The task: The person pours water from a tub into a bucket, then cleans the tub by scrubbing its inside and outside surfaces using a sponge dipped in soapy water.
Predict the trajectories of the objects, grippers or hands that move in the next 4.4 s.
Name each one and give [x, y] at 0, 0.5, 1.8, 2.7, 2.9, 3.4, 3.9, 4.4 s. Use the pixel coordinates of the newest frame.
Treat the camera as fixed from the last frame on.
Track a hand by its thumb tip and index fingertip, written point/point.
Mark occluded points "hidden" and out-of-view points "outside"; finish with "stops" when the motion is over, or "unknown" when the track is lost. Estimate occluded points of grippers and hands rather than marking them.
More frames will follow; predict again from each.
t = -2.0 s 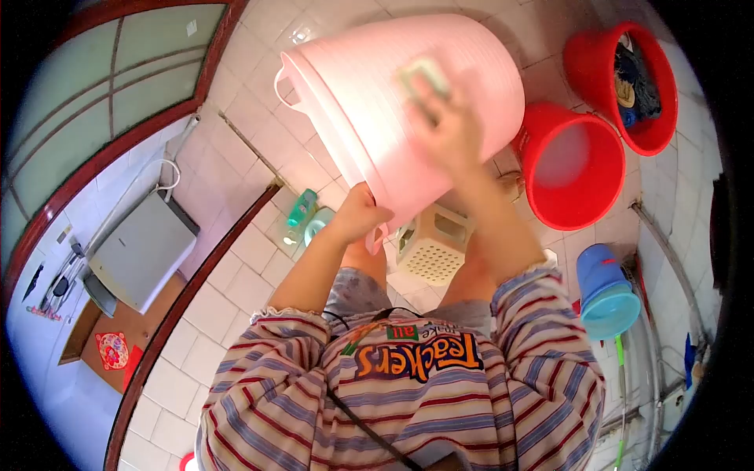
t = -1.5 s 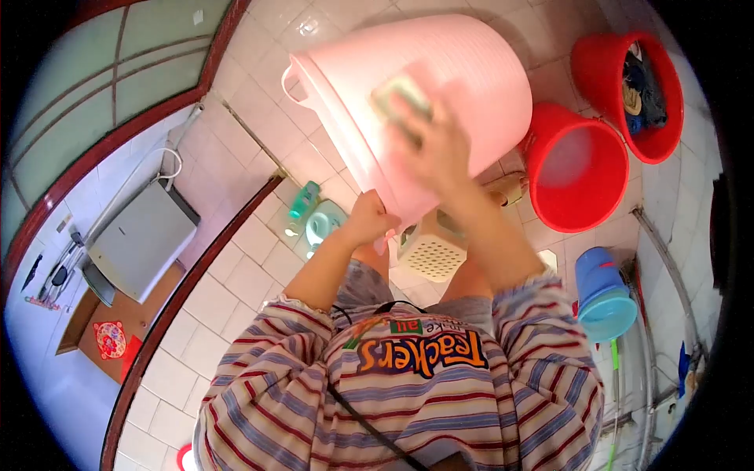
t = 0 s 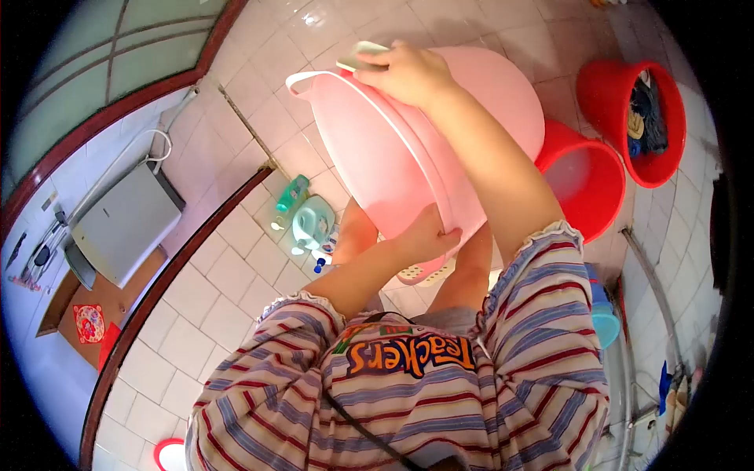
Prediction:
pink plastic tub: [418, 147] [419, 135] [477, 104] [427, 129] [426, 118] [428, 130] [428, 129] [451, 122]
scrubbing sponge brush: [365, 57] [401, 36] [451, 184] [373, 29] [389, 139] [500, 44] [517, 83] [546, 174]
left hand: [457, 233]/[464, 214] [441, 207]/[450, 183] [432, 182]/[431, 161] [410, 238]/[415, 229] [408, 236]/[411, 228] [400, 236]/[403, 224] [387, 237]/[392, 220] [387, 131]/[358, 110]
right hand: [373, 86]/[371, 57] [408, 72]/[409, 36] [457, 208]/[462, 174] [369, 53]/[372, 34] [388, 156]/[377, 121] [483, 47]/[489, 43] [505, 99]/[517, 79] [536, 171]/[547, 168]

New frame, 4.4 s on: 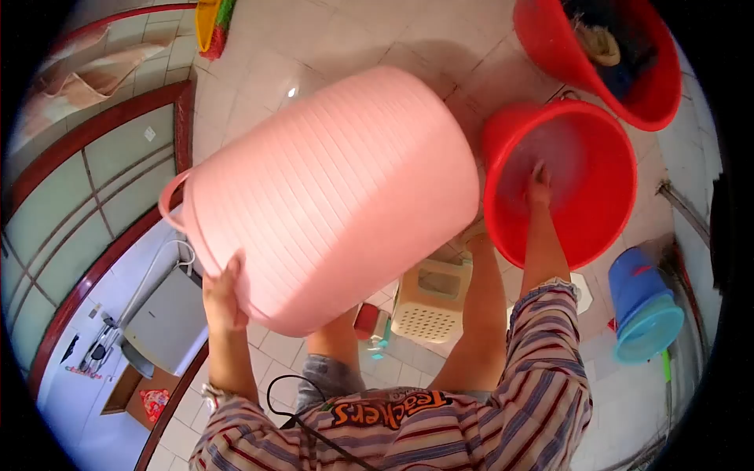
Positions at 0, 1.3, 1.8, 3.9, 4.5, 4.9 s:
pink plastic tub: [330, 198] [344, 163] [344, 191] [240, 215] [226, 218] [230, 219]
scrubbing sponge brush: [540, 172] [246, 273] [378, 77] [570, 198] [302, 302] hidden
left hand: [235, 256]/[226, 236] [302, 311]/[302, 283] [314, 324]/[317, 309] [272, 238]/[258, 229] [212, 297]/[219, 290] [209, 322]/[218, 313]
right hand: [526, 174]/[540, 163] [254, 291]/[233, 257] [348, 96]/[366, 79] [568, 199]/[571, 193] [304, 336]/[293, 253] unknown

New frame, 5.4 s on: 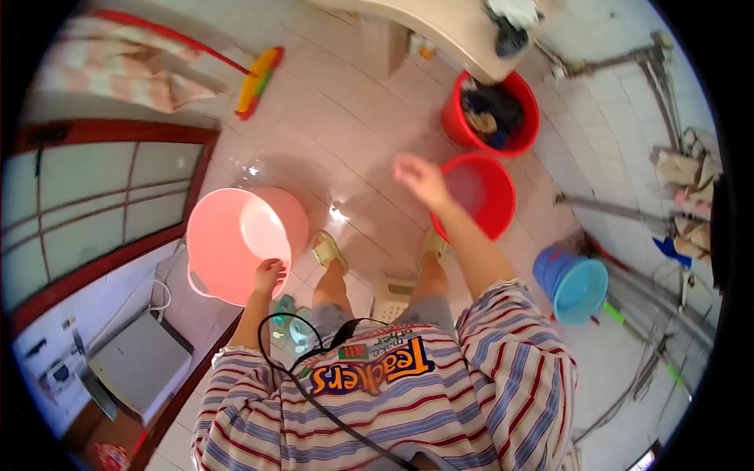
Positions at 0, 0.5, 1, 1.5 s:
red plastic bucket: [476, 195] [468, 202] [459, 196] [417, 199]
left hand: [281, 264]/[280, 262] [385, 266]/[383, 262] [378, 275]/[375, 276] [330, 279]/[331, 279]
right hand: [407, 173]/[405, 159] [457, 246]/[456, 239] [467, 238]/[466, 239] [414, 198]/[415, 198]

